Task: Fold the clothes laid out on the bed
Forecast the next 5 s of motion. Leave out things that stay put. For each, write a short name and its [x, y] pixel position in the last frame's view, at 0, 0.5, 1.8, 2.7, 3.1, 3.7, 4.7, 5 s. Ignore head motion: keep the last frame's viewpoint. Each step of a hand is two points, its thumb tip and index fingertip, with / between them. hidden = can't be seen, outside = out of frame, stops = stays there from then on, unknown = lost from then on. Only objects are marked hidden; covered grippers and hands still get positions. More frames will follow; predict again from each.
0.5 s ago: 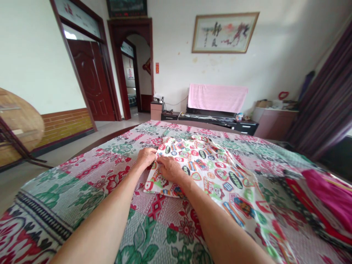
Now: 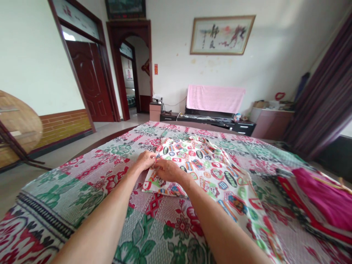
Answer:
white shirt with colorful cartoon print: [200, 169] [191, 168] [202, 177] [203, 175] [205, 175] [198, 164] [193, 159] [191, 160]
left hand: [153, 160]/[156, 158] [150, 169]/[156, 163] [227, 236]/[240, 245] [170, 194]/[170, 198] [157, 197]/[160, 194] [163, 165]/[165, 166] [156, 161]/[153, 162] [146, 156]/[144, 153]
right hand: [160, 171]/[151, 170] [218, 192]/[209, 193] unknown

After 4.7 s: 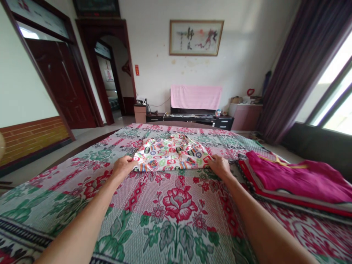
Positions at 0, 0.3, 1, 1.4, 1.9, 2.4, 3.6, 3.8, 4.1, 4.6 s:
white shirt with colorful cartoon print: [172, 155] [170, 156] [169, 165] stops
left hand: [137, 161]/[135, 163] [127, 158]/[125, 155] [153, 166]/[152, 165] [153, 166]/[152, 165] [153, 166]/[151, 167] [153, 166]/[151, 165] [153, 166]/[151, 166] [152, 166]/[151, 166] [140, 162]/[142, 161] [126, 164]/[129, 160]
right hand: [208, 159]/[210, 160] [207, 168]/[206, 164] [209, 159]/[208, 163] [204, 153]/[204, 157] [206, 156]/[207, 155] [206, 155]/[204, 152] [185, 164]/[181, 160] [184, 165]/[181, 158] stops

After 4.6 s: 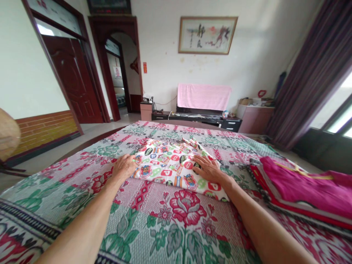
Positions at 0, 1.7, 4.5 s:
left hand: [133, 162]/[136, 158] [151, 144]/[150, 142] [143, 154]/[138, 155]
right hand: [193, 168]/[191, 159] [197, 143]/[197, 143] [186, 164]/[187, 162]

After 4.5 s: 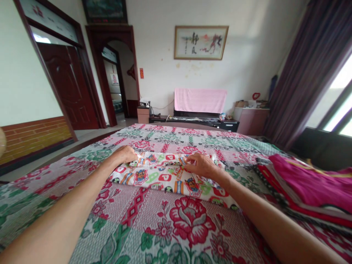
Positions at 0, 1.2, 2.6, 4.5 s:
white shirt with colorful cartoon print: [168, 172] [165, 171] [176, 172] [170, 172]
right hand: [186, 166]/[187, 164] [187, 161]/[186, 165] [222, 155]/[220, 158] [210, 158]/[209, 158]

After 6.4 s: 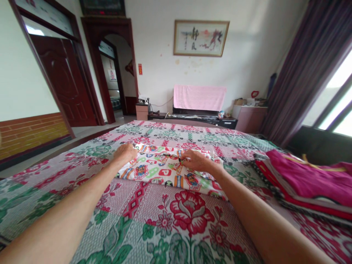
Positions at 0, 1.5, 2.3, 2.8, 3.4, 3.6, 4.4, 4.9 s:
white shirt with colorful cartoon print: [169, 168] [183, 171] [181, 170] [182, 171] [184, 170] [189, 171] [207, 171] [209, 174]
left hand: [137, 150]/[132, 152] [166, 159]/[166, 158] [169, 160]/[168, 155] [158, 162]/[150, 165] [167, 154]/[166, 152] [180, 153]/[180, 147] [189, 165]/[192, 160] [194, 178]/[196, 171]
right hand: [185, 162]/[181, 163] [186, 155]/[179, 151] [176, 162]/[173, 158] [184, 154]/[179, 152] [181, 145]/[176, 147] [187, 138]/[178, 146] [207, 155]/[205, 149] [216, 161]/[217, 152]

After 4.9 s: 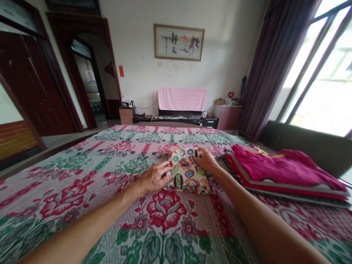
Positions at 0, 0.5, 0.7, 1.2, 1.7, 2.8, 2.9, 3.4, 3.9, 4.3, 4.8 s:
white shirt with colorful cartoon print: [187, 171] [185, 175] [186, 175] [187, 172] [173, 167] [170, 170] [170, 170] [164, 142] [167, 161] stops
left hand: [171, 177]/[174, 170] [174, 181]/[175, 167] [174, 183]/[175, 167] [169, 176]/[166, 177] [154, 159]/[153, 157] [149, 167]/[149, 160] [148, 167]/[149, 162] [142, 152]/[142, 150] [138, 158]/[143, 160] [148, 161]/[142, 168] [149, 160]/[146, 160]
right hand: [193, 158]/[195, 150] [176, 158]/[172, 154] [174, 158]/[173, 154] [189, 154]/[187, 149] [191, 158]/[191, 161] [184, 156]/[184, 159] unknown

